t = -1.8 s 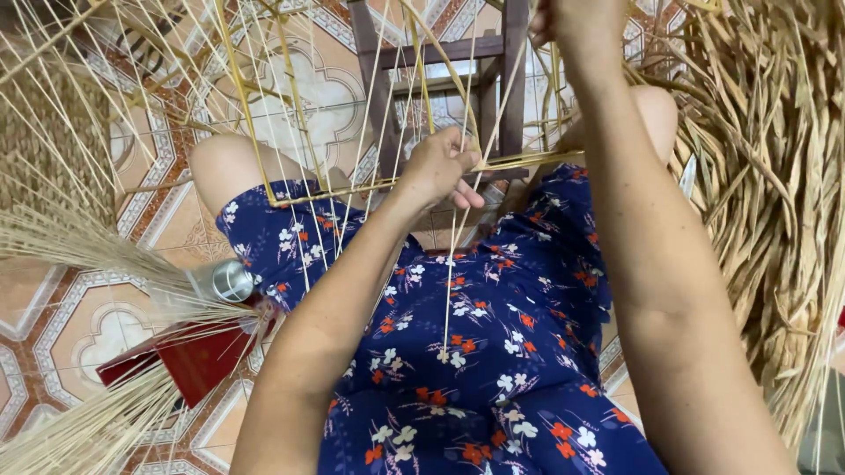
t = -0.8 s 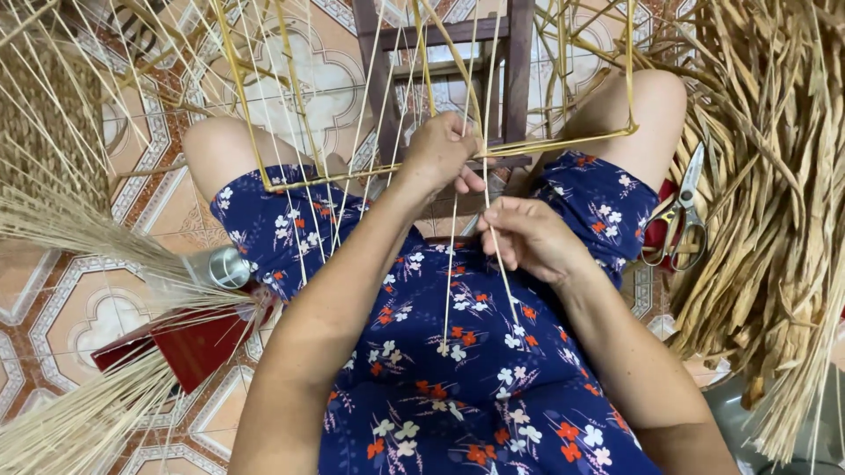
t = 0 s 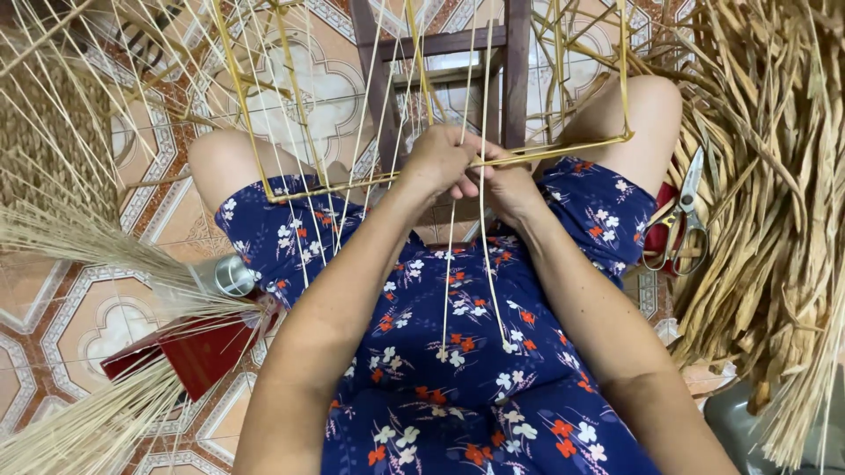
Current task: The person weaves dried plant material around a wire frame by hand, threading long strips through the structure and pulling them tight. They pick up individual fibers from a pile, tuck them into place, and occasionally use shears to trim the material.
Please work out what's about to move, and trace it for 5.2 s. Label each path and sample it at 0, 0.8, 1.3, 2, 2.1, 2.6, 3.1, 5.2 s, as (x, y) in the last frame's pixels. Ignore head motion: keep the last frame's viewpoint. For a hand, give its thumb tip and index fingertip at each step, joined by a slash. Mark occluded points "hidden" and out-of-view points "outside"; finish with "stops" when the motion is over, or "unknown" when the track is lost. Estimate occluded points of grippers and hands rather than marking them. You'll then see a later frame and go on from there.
short dried plant strip: (486, 161) (475, 72) (508, 172) (500, 87) (497, 110) (530, 177) (528, 115) (502, 97)
thin pale reed stick: (482, 191) (490, 196) (491, 192) (492, 198) (489, 196) (489, 210) (491, 209) (499, 216)
left hand: (473, 148)/(495, 151) (491, 153)/(482, 156) (487, 151)/(479, 149) (495, 153)/(476, 143) (489, 152)/(473, 143) (484, 166)/(468, 122) (501, 152)/(494, 154) (507, 139)/(502, 141)
right hand: (470, 160)/(459, 134) (573, 127)/(543, 136) (516, 176)/(510, 173) (510, 168)/(513, 132) (509, 163)/(503, 144) (548, 188)/(538, 198) (527, 80)/(509, 90) unknown

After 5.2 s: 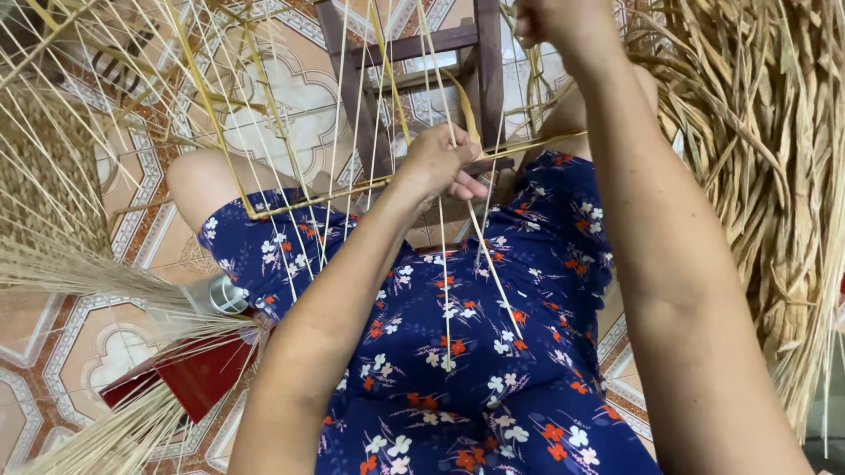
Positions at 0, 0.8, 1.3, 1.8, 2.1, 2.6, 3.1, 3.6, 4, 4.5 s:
short dried plant strip: (465, 103) (458, 101) (455, 96) (477, 160) (498, 173) (496, 153) (500, 168) (493, 116) (509, 178) (503, 122)
thin pale reed stick: (474, 222) (472, 222) (471, 222) (465, 219) (465, 224) (462, 223) (466, 225) (465, 227) (466, 225) (465, 237)
thin pale reed stick: hidden (493, 181) (485, 187) (484, 197) (488, 200) (487, 200) (491, 206) (492, 209) (488, 209) (484, 221)
left hand: (474, 145)/(470, 146) (468, 149)/(466, 144) (466, 145)/(463, 141) (468, 153)/(481, 151) (476, 145)/(475, 151) (480, 148)/(467, 152) (480, 165)/(471, 145) (491, 149)/(467, 145) (448, 150)/(440, 123) (490, 150)/(486, 150)

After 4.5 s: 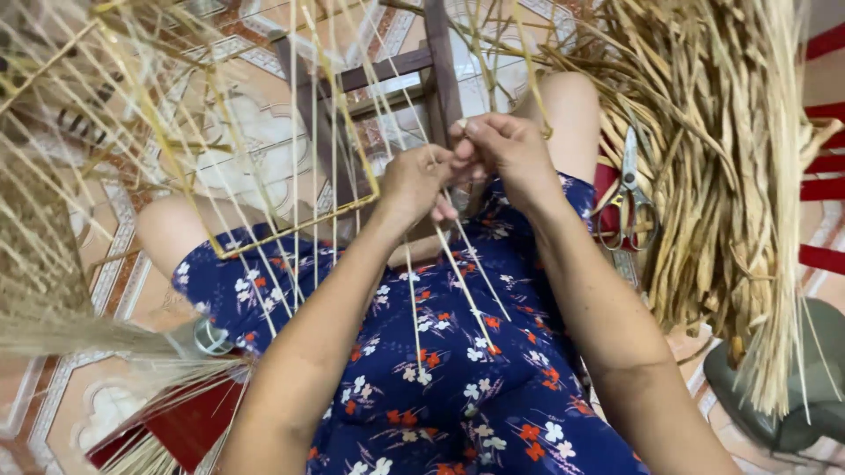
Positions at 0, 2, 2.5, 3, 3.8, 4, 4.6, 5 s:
yellow wire basket frame: (341, 103) (345, 112) (346, 115) (348, 120) (344, 116) stops
short dried plant strip: (465, 137) (449, 115) (447, 113) (451, 114) (437, 118) (437, 117) (453, 157) (453, 161)
thin pale reed stick: hidden hidden (466, 206) (486, 218) (482, 217) stops
left hand: (458, 165)/(455, 164) (458, 156)/(453, 155) (452, 159)/(448, 155) (451, 157)/(452, 156) (450, 152)/(444, 149) (449, 151)/(440, 149) (448, 155)/(447, 147) (444, 155)/(451, 146)

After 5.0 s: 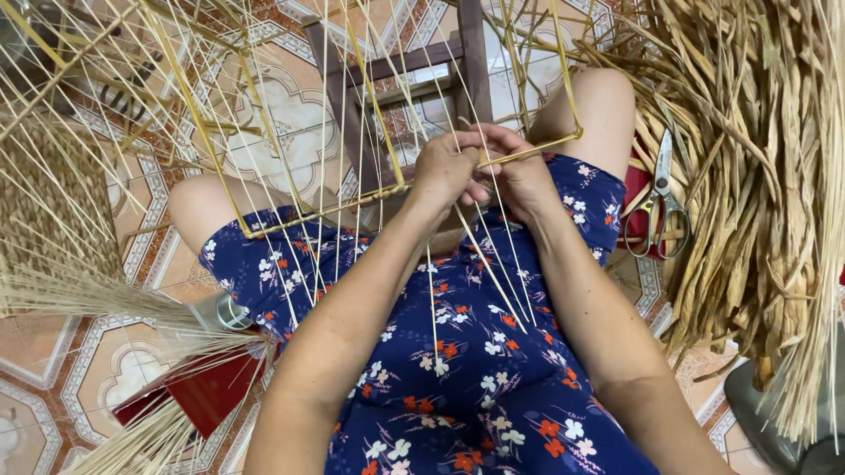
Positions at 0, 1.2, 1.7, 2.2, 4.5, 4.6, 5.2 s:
short dried plant strip: (483, 156) (490, 125) (511, 165) (510, 140) (524, 185) stops
thin pale reed stick: (504, 218) (511, 219) (512, 218) (513, 235) stops
left hand: (474, 149)/(483, 140) (492, 146)/(486, 160) (485, 144)/(484, 151) (484, 166)/(474, 132) (492, 149)/(502, 151) (493, 147)/(502, 150) (485, 166)/(493, 154)
right hand: (482, 154)/(476, 130) (522, 159)/(513, 147) (519, 168)/(517, 166) (519, 121)/(524, 117) (748, 143)/(749, 132) (748, 143)/(749, 132) (517, 157)/(519, 148)

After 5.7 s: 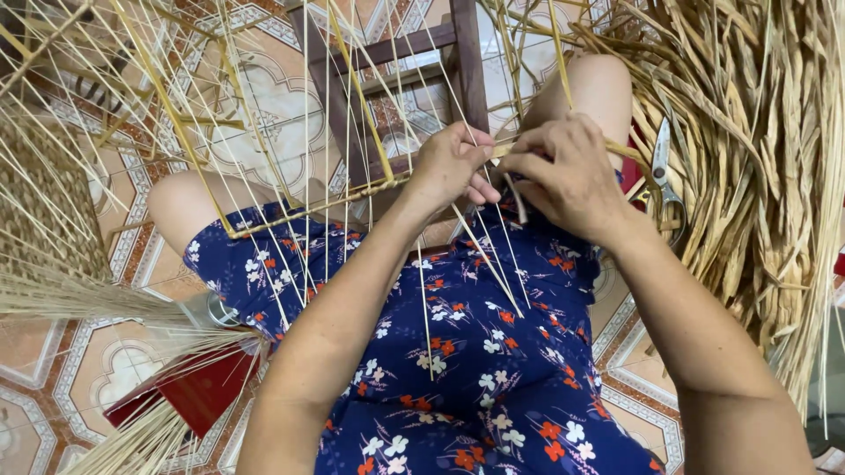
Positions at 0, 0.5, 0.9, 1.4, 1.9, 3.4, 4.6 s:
short dried plant strip: (515, 195) (491, 111) (499, 153) (504, 165) (496, 122) (491, 152) hidden
long dried plant strip: (623, 152) (620, 154) (518, 149) (606, 152) (516, 147) (527, 200) (470, 48)
thin pale reed stick: (503, 224) (504, 227) (497, 227) (499, 228) (496, 231) (497, 236) (491, 245)
right hand: (518, 182)/(508, 163) (494, 117)/(498, 118) (533, 136)/(537, 141) (511, 174)/(519, 173) (525, 152)/(524, 137) (524, 211)/(525, 204) outside

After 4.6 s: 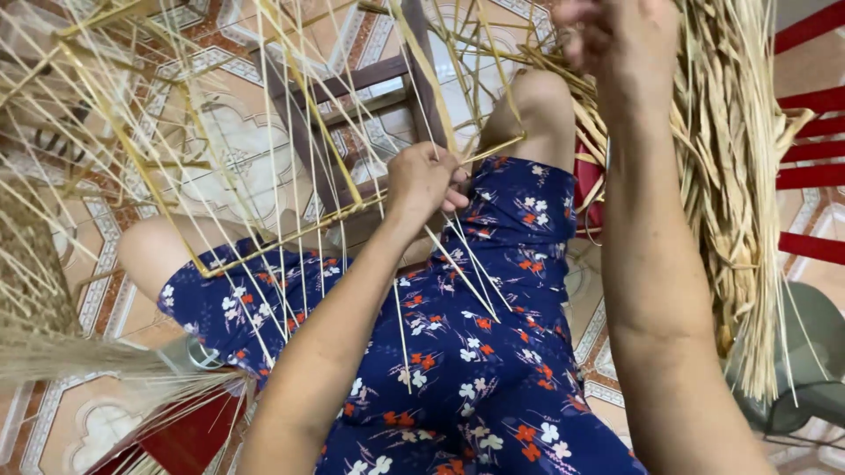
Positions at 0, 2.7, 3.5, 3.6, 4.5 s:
long dried plant strip: (425, 73) (425, 79) (426, 78) (428, 79) (429, 89)
left hand: (453, 156)/(455, 164) (457, 149)/(453, 151) stops
right hand: (625, 4)/(603, 13) (459, 16)/(453, 28) outside/(543, 7) unknown

